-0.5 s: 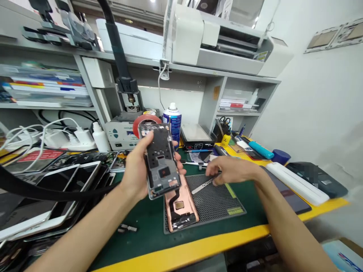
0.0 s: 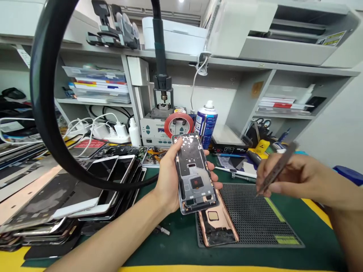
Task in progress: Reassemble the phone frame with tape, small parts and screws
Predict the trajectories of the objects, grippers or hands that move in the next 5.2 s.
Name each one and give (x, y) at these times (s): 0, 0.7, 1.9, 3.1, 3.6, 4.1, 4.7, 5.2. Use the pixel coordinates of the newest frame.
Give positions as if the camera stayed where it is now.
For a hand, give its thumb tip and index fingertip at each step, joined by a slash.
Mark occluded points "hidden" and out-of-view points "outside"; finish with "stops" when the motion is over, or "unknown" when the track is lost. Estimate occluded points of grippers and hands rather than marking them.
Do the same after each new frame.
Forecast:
dark gray phone frame: (193, 173) (197, 183) (198, 186) (198, 189) stops
perforated metal tweezers: (278, 168) (267, 212) (260, 211) (252, 210) (258, 201) (256, 204) (258, 213) (254, 213)
left hand: (182, 141)/(211, 152) (186, 148)/(210, 158) (188, 151)/(205, 163) (186, 156)/(202, 166) (188, 154)/(204, 168) (188, 150)/(205, 168) (185, 154)/(201, 169) (184, 156)/(198, 168)
right hand: (258, 189)/(260, 183) (238, 209)/(254, 205) (232, 205)/(246, 209) (233, 206)/(239, 209) (229, 198)/(242, 203) (228, 205)/(239, 207) (224, 209)/(217, 218) (224, 212)/(220, 214)

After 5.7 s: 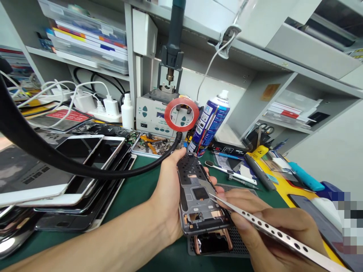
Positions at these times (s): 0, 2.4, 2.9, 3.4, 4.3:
perforated metal tweezers: (273, 232) (230, 233) (239, 231) (238, 233) (234, 232)
left hand: (186, 151)/(204, 166) (186, 146)/(210, 161) (187, 143)/(208, 161) (191, 142)/(210, 162) (188, 141)/(211, 159)
right hand: (233, 225)/(256, 228) (220, 236)/(212, 227) (233, 224)/(218, 215) (231, 225)/(216, 217) (226, 231)/(215, 225)

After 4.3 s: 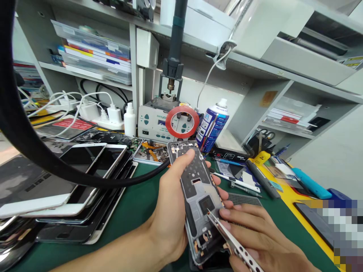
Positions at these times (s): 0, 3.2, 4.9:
perforated metal tweezers: (237, 245) (265, 241) hidden
left hand: (189, 150)/(211, 167) (190, 160)/(202, 174) (190, 157)/(206, 170)
right hand: (228, 243)/(217, 237) (236, 220)/(241, 241) unknown

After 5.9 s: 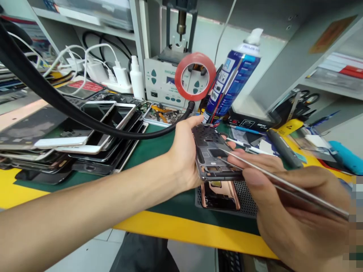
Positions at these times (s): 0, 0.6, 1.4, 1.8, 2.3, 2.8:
dark gray phone frame: (214, 150) (215, 150) (215, 150) (214, 140) (213, 132) (214, 136)
perforated metal tweezers: (286, 185) (291, 178) (280, 171) (292, 215) (267, 201) (265, 198)
left hand: (205, 120)/(225, 128) (209, 122)/(226, 130) (206, 126)/(221, 130) (207, 95)/(238, 107) (205, 83)/(248, 99) (206, 84)/(251, 105)
right hand: (243, 175)/(255, 185) (246, 167)/(265, 181) (246, 158)/(262, 173) (243, 186)/(254, 190) (243, 185)/(231, 182) (243, 186)/(236, 188)

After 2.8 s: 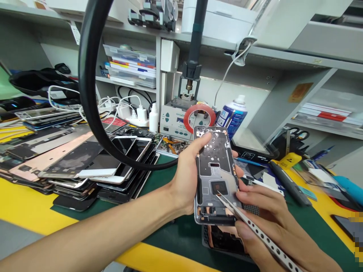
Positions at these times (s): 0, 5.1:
dark gray phone frame: (216, 175) (193, 154)
left hand: (208, 136)/(240, 153) (192, 126)/(200, 138)

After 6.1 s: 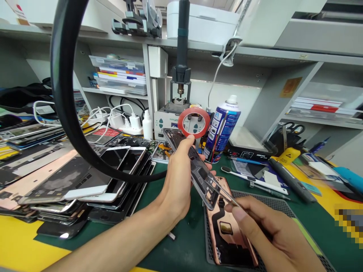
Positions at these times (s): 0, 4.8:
dark gray phone frame: (196, 166) (212, 169)
perforated metal tweezers: (234, 202) (253, 191)
left hand: (193, 136)/(201, 150) (212, 140)/(218, 155)
right hand: (230, 210)/(222, 218) (228, 212)/(229, 187)

